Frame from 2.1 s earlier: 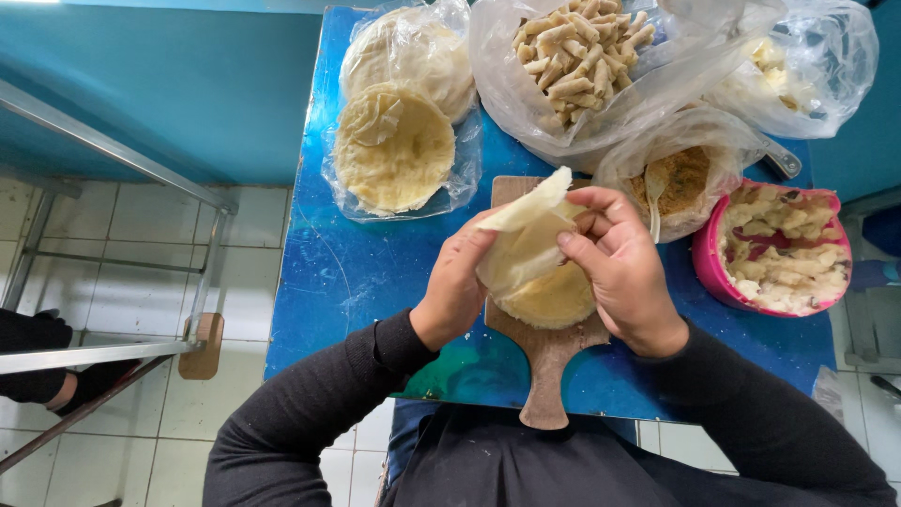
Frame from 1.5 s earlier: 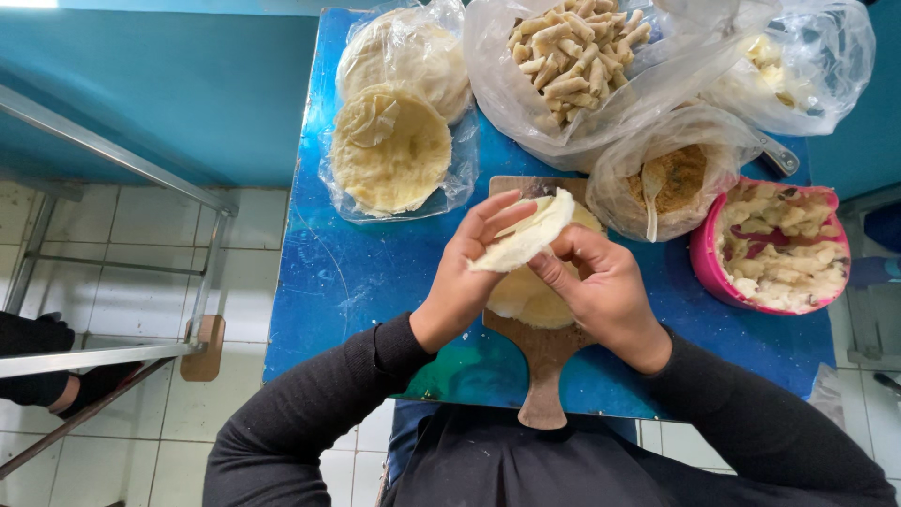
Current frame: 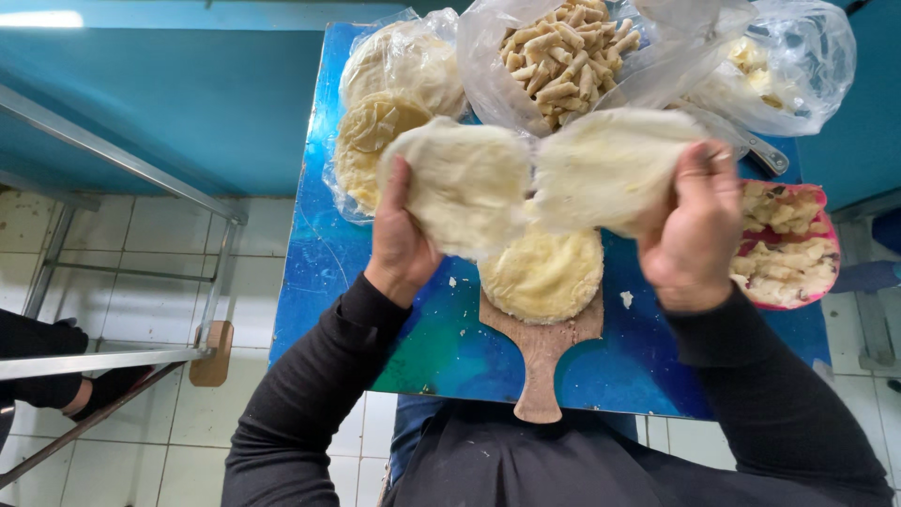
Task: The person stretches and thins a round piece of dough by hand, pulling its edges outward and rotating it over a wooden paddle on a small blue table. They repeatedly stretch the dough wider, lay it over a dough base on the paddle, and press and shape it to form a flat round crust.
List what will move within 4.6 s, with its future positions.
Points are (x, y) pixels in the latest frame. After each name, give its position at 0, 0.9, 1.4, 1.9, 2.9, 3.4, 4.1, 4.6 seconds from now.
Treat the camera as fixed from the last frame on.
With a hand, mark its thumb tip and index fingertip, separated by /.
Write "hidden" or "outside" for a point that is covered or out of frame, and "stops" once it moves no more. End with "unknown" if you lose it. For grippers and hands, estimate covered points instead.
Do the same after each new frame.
thin bunch of pale dough sheets: (458, 183) (429, 172) (438, 173) (504, 201) (525, 209) (526, 224) (570, 218) (540, 187)
thin round dough sheet: (617, 169) (537, 267) (535, 264) (535, 284) stops
left hand: (397, 159)/(445, 140) (383, 153)/(420, 134) (391, 156)/(431, 139) (505, 263)/(514, 181) (525, 248)/(509, 218) (504, 234)/(500, 224) (505, 243)/(521, 208) (472, 208)/(471, 158)
right hand: (701, 146)/(687, 146) (530, 225)/(528, 203) (522, 226)/(526, 185) (551, 239)/(525, 194) (556, 221)/(518, 225) (534, 239)/(526, 267) (637, 154)/(583, 156) (613, 166)/(567, 159)

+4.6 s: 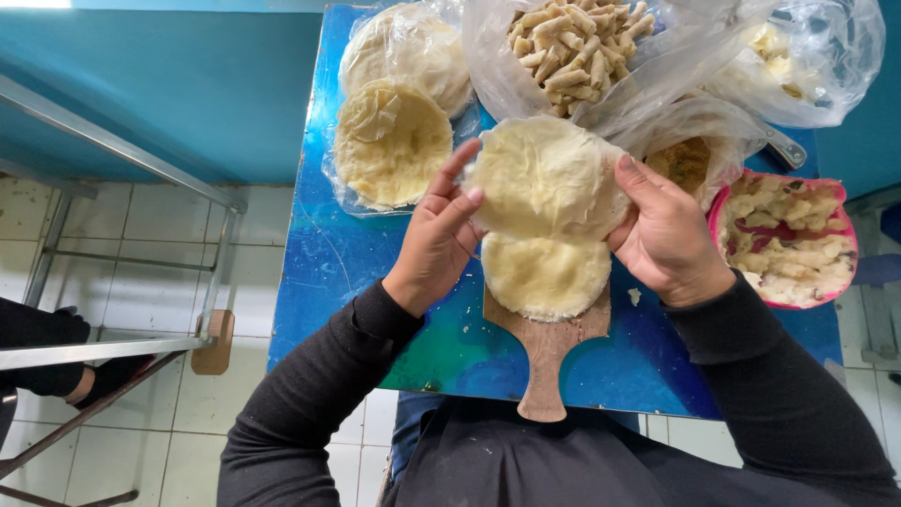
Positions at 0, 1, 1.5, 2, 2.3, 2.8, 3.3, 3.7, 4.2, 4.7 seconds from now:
thin bunch of pale dough sheets: (546, 177) (528, 211) (530, 226) (533, 224) (533, 239) (528, 239) (505, 205) (461, 185) (413, 162) (426, 167)
thin round dough sheet: hidden hidden hidden hidden hidden (641, 223) (647, 182) (673, 180) (562, 229) (540, 240)
left hand: (476, 199)/(476, 147) (511, 225)/(511, 209) (517, 225)/(516, 221) (520, 232)/(516, 217) (506, 204)/(515, 215) (495, 191)/(508, 198) (459, 150)/(492, 154) (429, 138)/(467, 149) (370, 124)/(406, 121) (385, 127)/(426, 131)
right hand: (623, 157)/(575, 148) (553, 228)/(540, 194) (546, 225)/(539, 221) (534, 234)/(527, 227) (553, 211)/(562, 213) (622, 182)/(624, 187) (685, 157)/(686, 165) (723, 143)/(725, 149) (577, 213)/(565, 209) (558, 223)/(547, 179)

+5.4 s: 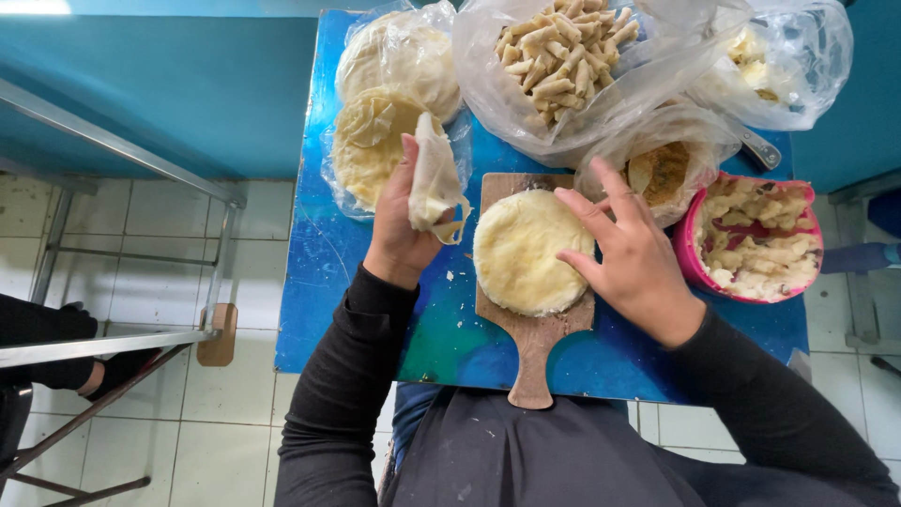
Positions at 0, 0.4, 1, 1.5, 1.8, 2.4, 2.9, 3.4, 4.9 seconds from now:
thin bunch of pale dough sheets: (435, 176) (564, 225) (565, 238) (561, 233) (550, 290) (539, 251) (535, 247) (535, 249) (542, 282)
stack of yellowish round dough sheets: (372, 141) (372, 141) (372, 141) (372, 141) (372, 141) (372, 141) (372, 141) (372, 141) (554, 203)
left hand: (402, 138)/(444, 150) (518, 224)/(561, 239) (538, 251)/(532, 195) (541, 245)/(530, 232) (539, 258)/(535, 245) (511, 226)/(515, 194) (507, 219)/(508, 193) (497, 203)/(493, 182) (457, 178)/(531, 179)
right hand: (566, 257)/(566, 196) (629, 186)/(530, 212) (564, 243)/(560, 193) (564, 252)/(554, 231) (579, 283)/(558, 267) (561, 234)/(566, 184) (546, 304)/(544, 289) (557, 301)/(559, 289) (585, 208)/(613, 145)

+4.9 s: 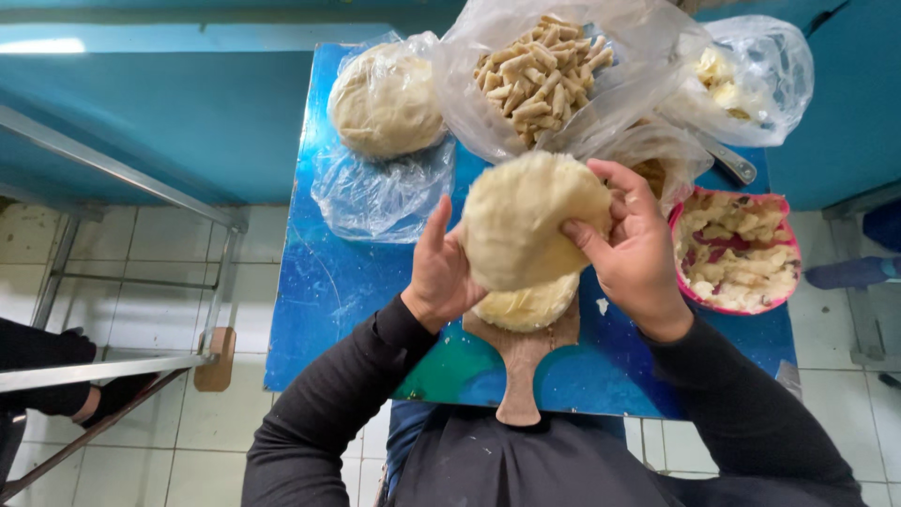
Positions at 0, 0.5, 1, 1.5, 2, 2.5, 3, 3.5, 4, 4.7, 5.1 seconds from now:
stack of yellowish round dough sheets: (535, 221) (541, 238) (520, 208) (547, 214) (530, 225) (527, 225) (507, 214) (494, 197) (389, 151) (388, 154) (436, 166)
thin round dough sheet: hidden hidden hidden hidden hidden (561, 231) (556, 225) (602, 204) (635, 200) (517, 267) (524, 307)
left hand: (444, 199)/(516, 199) (489, 224)/(539, 219) (457, 198)/(510, 187) (501, 242)/(549, 238) (497, 231)/(523, 207) (486, 234)/(519, 208) (466, 221)/(496, 193) (436, 198)/(477, 178) (343, 166)/(360, 134) (348, 169)/(364, 141) (395, 177)/(427, 145)
right hand: (567, 225)/(591, 165) (565, 235)/(588, 200) (572, 250)/(550, 231) (524, 271)/(538, 254) (578, 223)/(582, 203) (589, 213)/(577, 211) (585, 217)/(553, 214) (659, 167)/(647, 175) (662, 158)/(662, 173) (545, 254)/(552, 218) (543, 232)/(559, 199)

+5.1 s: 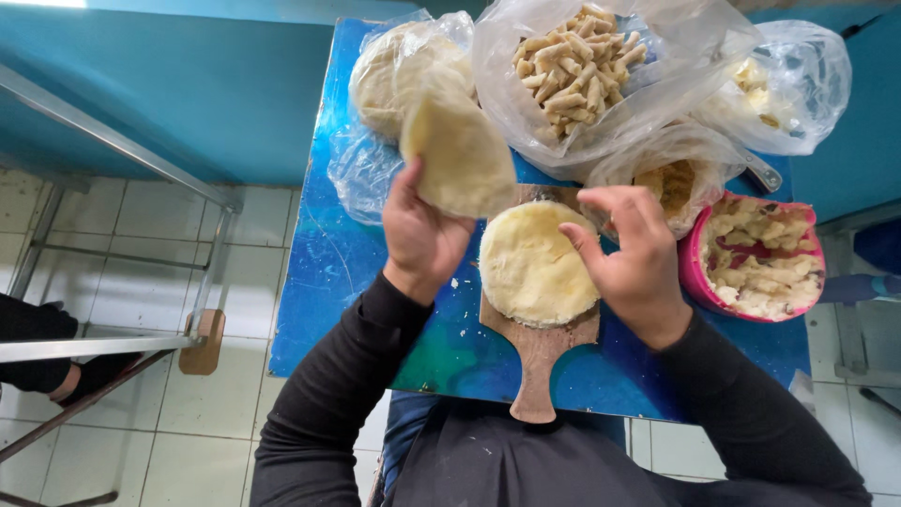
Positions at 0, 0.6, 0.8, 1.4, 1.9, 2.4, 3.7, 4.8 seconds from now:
stack of yellowish round dough sheets: (456, 155) (544, 209) (546, 209) (554, 208) (552, 212) (558, 216) (554, 245) (531, 210)
left hand: (414, 162)/(449, 132) (487, 218)/(537, 192) (493, 226)/(539, 191) (509, 241)/(542, 194) (543, 257)/(536, 191) (552, 269)/(554, 202) (549, 250)/(548, 203) (486, 198)/(519, 179)
right hand: (565, 228)/(586, 195) (536, 269)/(547, 247) (542, 265)/(549, 248) (548, 265)/(553, 250) (564, 259)/(558, 253) (556, 267)/(557, 254) (576, 253)/(574, 250) (676, 183)/(668, 190)

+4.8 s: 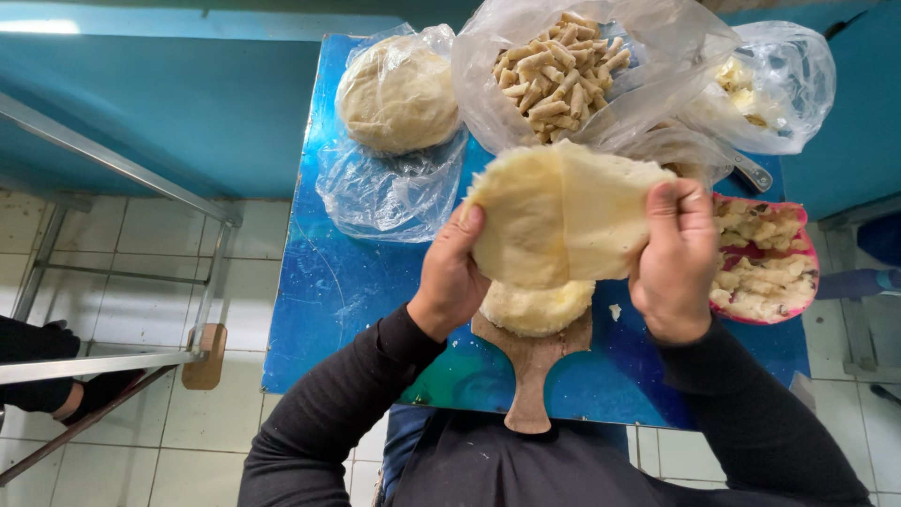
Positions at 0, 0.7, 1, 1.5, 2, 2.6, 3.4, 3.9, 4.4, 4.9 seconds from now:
stack of yellowish round dough sheets: (521, 218) (381, 144) (397, 148) (442, 160) (552, 211) (534, 260) (511, 281) (393, 306) (399, 298) (475, 266)
thin round dough sheet: (614, 214) (543, 272) (521, 282) (537, 334) (537, 334) (537, 334) (537, 334) (537, 334) hidden hidden
thin round dough sheet: hidden hidden hidden hidden hidden hidden (577, 224) (632, 212) (533, 257) (551, 276)
left hand: (475, 208)/(508, 188) (325, 149)/(354, 112) (345, 148)/(373, 115) (392, 162)/(433, 134) (468, 224)/(529, 186) (528, 283)/(518, 229) (482, 312)/(493, 268) (341, 326)/(384, 278) (350, 314)/(378, 273) (431, 285)/(478, 238)
right hand: (664, 187)/(657, 195) (597, 220)/(586, 221) (556, 246)/(556, 224) (560, 236)/(566, 199) (527, 262)/(536, 243) (567, 233)/(570, 230) (604, 186)/(598, 191) (625, 157)/(611, 161) (546, 228)/(544, 198) (548, 242)/(557, 223)

